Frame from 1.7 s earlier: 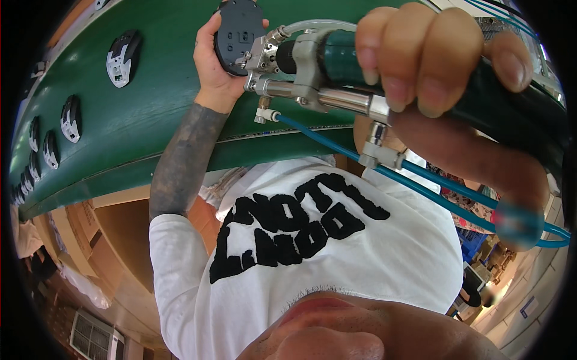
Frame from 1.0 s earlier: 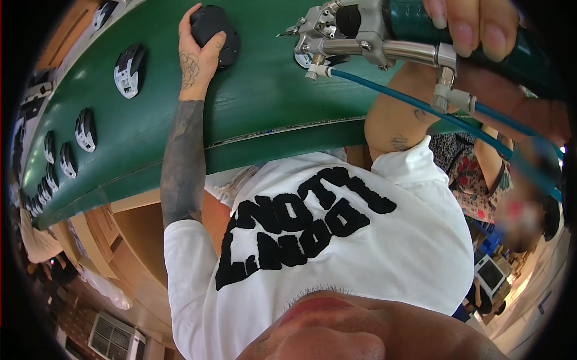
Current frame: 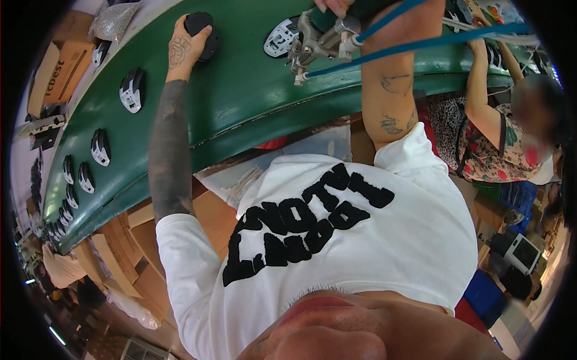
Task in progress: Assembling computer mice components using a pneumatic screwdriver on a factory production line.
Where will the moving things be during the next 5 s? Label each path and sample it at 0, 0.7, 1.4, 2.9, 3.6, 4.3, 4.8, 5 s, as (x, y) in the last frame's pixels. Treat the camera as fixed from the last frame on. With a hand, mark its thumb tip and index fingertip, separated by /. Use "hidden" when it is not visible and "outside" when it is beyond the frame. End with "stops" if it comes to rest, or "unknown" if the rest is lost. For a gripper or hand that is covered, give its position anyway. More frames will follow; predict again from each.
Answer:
green pneumatic screwdriver: (347, 18) outside outside outside outside outside (250, 2) (245, 6)
black and white computer mouse: (202, 36) (197, 10) (279, 2) stops
black and white computer mouse: (132, 90) (132, 90) (143, 68) (227, 54) (230, 57) (230, 54) (207, 53) (205, 54)
left hand: (209, 26)/(189, 14) (216, 10)/outside (159, 63)/(142, 56) (209, 43)/(229, 27) (212, 45)/(229, 31) (211, 44)/(226, 29) (185, 50)/(200, 28) (183, 51)/(198, 28)

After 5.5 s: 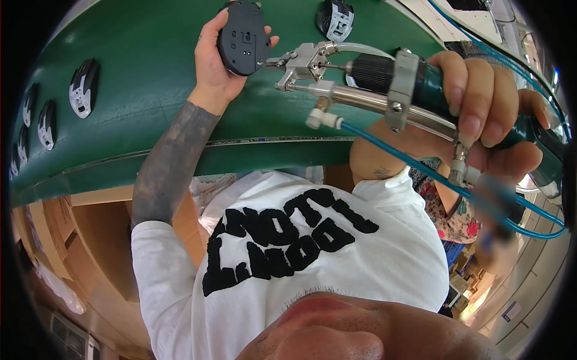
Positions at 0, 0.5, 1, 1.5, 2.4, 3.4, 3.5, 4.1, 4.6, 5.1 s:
green pneumatic screwdriver: (433, 92) (389, 72) (459, 84) (472, 101) (452, 64) (469, 74) (471, 73) (463, 53) (456, 43) (448, 65)
black and white computer mouse: (243, 38) (242, 41) (295, 13) stops
black and white computer mouse: (84, 88) (84, 88) (84, 88) (51, 100) hidden (126, 28) (191, 14) (268, 48) (267, 48) (259, 46)
left hand: (221, 17)/(243, 3) (226, 18)/(252, 7) (169, 16)/outside (66, 94)/(45, 92) (61, 226)/(52, 217) (111, 25)/outside (179, 7)/outside (261, 43)/(263, 16) (264, 44)/(263, 15) (227, 18)/(253, 10)
right hand: (529, 176)/(544, 134) (512, 150)/(532, 88) (522, 109)/(526, 64) (524, 114)/(534, 83) (498, 73)/(493, 22) (505, 81)/(511, 37) (516, 93)/(527, 56) unknown

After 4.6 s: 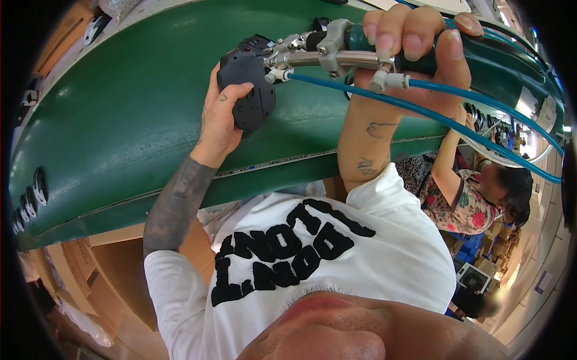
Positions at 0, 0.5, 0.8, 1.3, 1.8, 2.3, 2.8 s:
green pneumatic screwdriver: (397, 47) (398, 68) (380, 76) (363, 73) (345, 97) (332, 94) (337, 114)
black and white computer mouse: (246, 90) (240, 88) (244, 102) (242, 106) (200, 83) (199, 86) (208, 89)
left hand: (245, 84)/(240, 55) (210, 65)/(231, 52) (216, 77)/(237, 61) (217, 75)/(240, 65) (163, 70)/(199, 48) (160, 71)/(200, 48) (172, 69)/(212, 51)
right hand: (462, 45)/(466, 9) (488, 97)/(498, 64) (472, 102)/(484, 69) (454, 88)/(458, 51) (459, 120)/(464, 63) (440, 114)/(442, 38) (460, 162)/(484, 102)

